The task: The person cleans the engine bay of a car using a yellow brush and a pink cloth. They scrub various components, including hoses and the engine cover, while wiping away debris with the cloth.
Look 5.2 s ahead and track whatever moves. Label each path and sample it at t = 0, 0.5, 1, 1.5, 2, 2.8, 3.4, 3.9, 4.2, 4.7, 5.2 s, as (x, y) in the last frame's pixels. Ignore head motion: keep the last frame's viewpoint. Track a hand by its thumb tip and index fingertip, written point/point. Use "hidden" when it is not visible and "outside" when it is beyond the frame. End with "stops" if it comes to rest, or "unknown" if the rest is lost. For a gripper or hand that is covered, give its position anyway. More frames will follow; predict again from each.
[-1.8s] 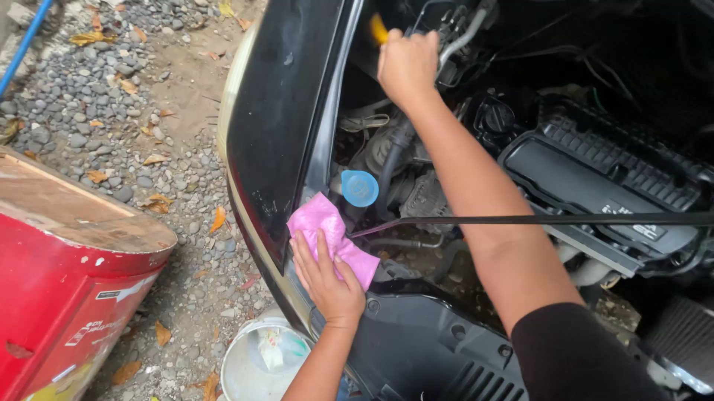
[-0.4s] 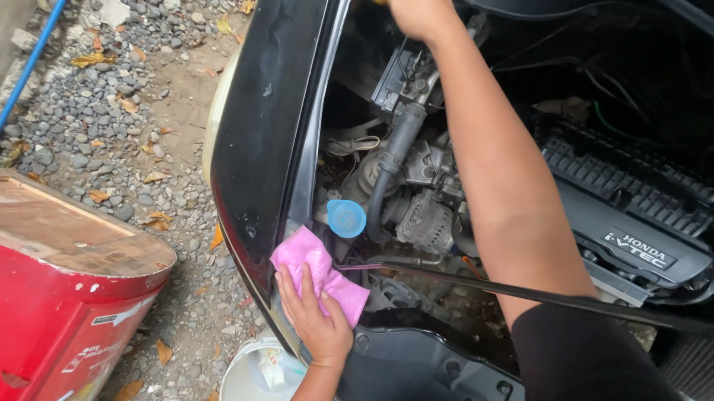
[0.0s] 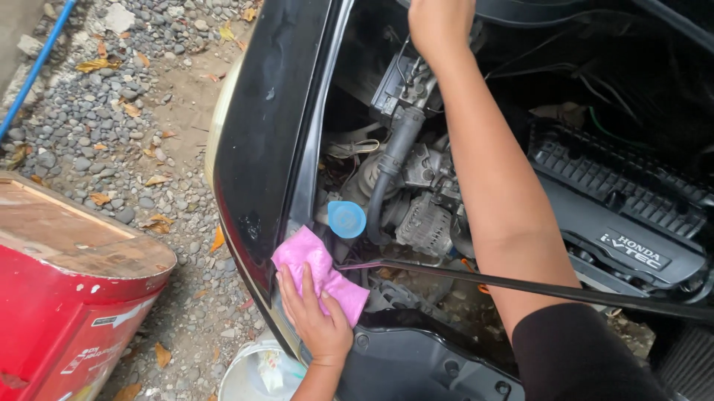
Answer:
yellow paintbrush: hidden (349, 135) (467, 308) (432, 293) (389, 187) (368, 120) (360, 50) (346, 66) (343, 93) (338, 139) (374, 148)
left hand: (323, 294)/(305, 266) (323, 296)/(306, 268) (320, 292)/(304, 272) (335, 283)/(293, 272) (333, 283)/(295, 268) stops
right hand: (386, 25)/(381, 16) (379, 150)/(363, 133) (487, 319)/(486, 305) (458, 299)/(455, 294) (413, 196)/(404, 182) (374, 137)/(371, 129) (356, 70)/(366, 53) (347, 75)/(349, 62) (351, 77)/(344, 60) (353, 135)/(347, 128) (384, 143)/(375, 137)

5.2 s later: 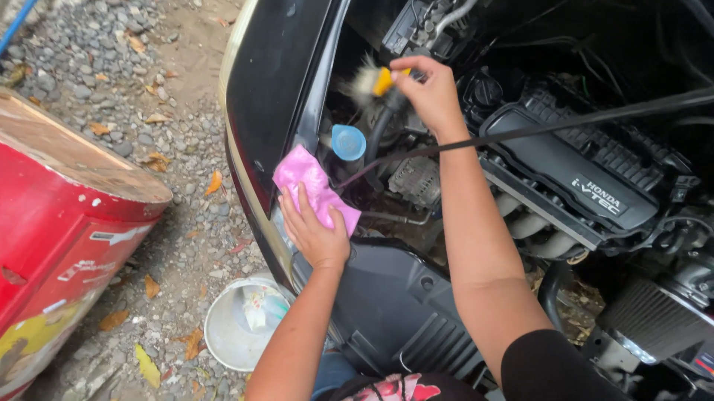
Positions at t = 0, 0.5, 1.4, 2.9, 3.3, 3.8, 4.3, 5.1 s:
yellow paintbrush: (385, 80) (359, 107) (381, 114) (377, 159) (414, 167) (441, 81) (430, 130) (384, 168)
left hand: (330, 209)/(300, 187) (330, 208)/(300, 186) (317, 209)/(300, 186) stops
right hand: (394, 76)/(387, 70) (374, 103)/(370, 97) (404, 126)/(400, 114) (404, 168)/(398, 155) (425, 174)/(418, 163) (441, 104)/(445, 85) (444, 144)/(442, 132) (390, 195)/(388, 177)

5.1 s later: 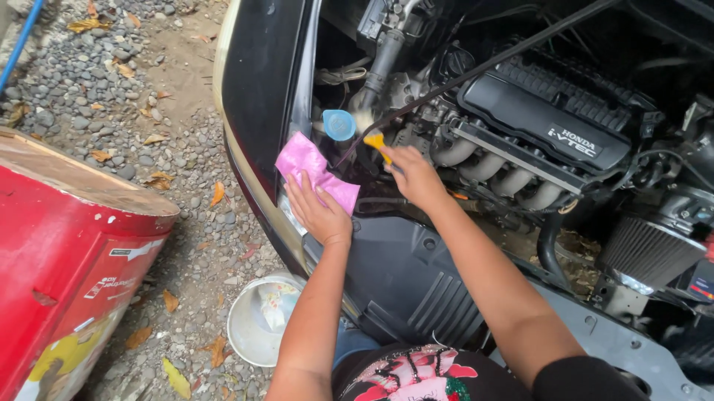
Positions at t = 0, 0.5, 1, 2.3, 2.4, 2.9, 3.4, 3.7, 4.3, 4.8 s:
yellow paintbrush: (376, 141) (380, 136) (400, 81) (373, 144) (381, 187) (410, 90) (397, 84) (400, 80) (388, 142) (384, 149)
right hand: (385, 166)/(381, 150) (387, 154)/(383, 138) (410, 104)/(412, 83) (386, 160)/(384, 146) (391, 178)/(389, 173) (420, 98)/(418, 90) (405, 80)/(405, 81) (407, 84)/(406, 88) (404, 125)/(403, 126) (393, 154)/(390, 146)

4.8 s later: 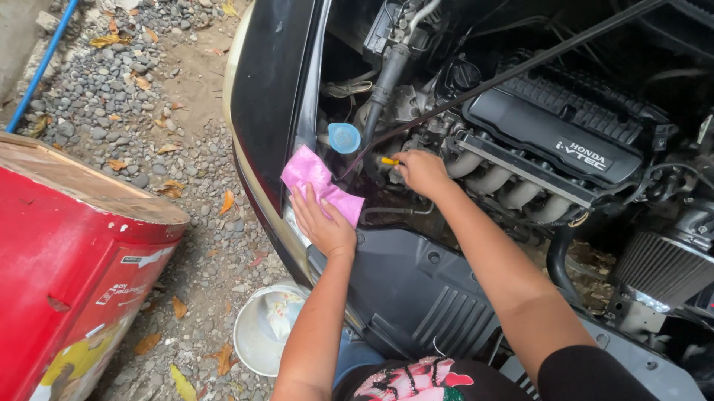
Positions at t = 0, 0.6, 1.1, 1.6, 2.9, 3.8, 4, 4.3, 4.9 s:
yellow paintbrush: (389, 162) (389, 172) (394, 152) (384, 160) (389, 157) (406, 133) (406, 118) (358, 92) (352, 107)
right hand: (398, 167)/(395, 158) (393, 170)/(394, 166) (402, 156)/(404, 153) (392, 164)/(393, 160) (395, 162)/(393, 151) (422, 144)/(419, 132) (420, 114)/(418, 104) (370, 89)/(363, 84) (350, 110)/(355, 103)

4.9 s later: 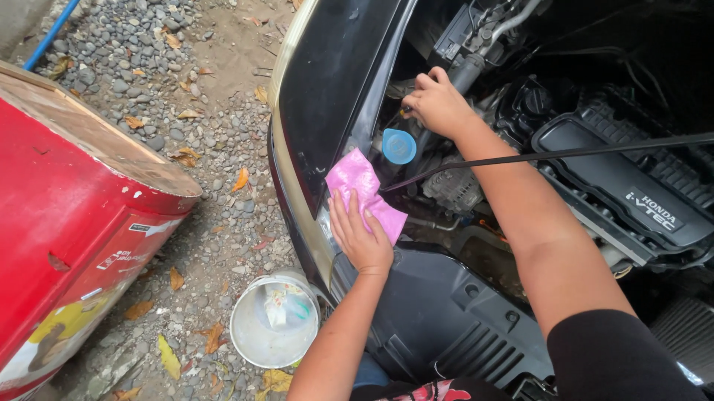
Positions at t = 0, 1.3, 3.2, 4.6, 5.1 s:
yellow paintbrush: (405, 111) (465, 177) (417, 174) (419, 175) (418, 181)
right hand: (402, 114)/(408, 107) (481, 181)/(478, 177) (416, 177)/(415, 171) (425, 179)/(424, 175) (422, 181)/(422, 177)

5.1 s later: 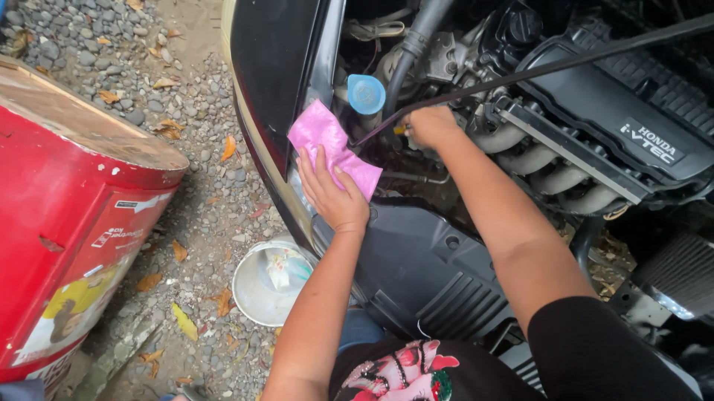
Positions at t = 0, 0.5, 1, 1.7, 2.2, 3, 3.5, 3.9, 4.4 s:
yellow paintbrush: (399, 130) (402, 127) (423, 171) (377, 134) (385, 161) (366, 143) (382, 153) (386, 167) (379, 157)
right hand: (403, 130)/(404, 126) (412, 126)/(410, 120) (430, 174)/(429, 168) (382, 147)/(387, 143) (389, 160)/(396, 162) (377, 158)/(378, 149) (389, 153)/(397, 159) (395, 160)/(399, 159) (389, 160)/(388, 153)

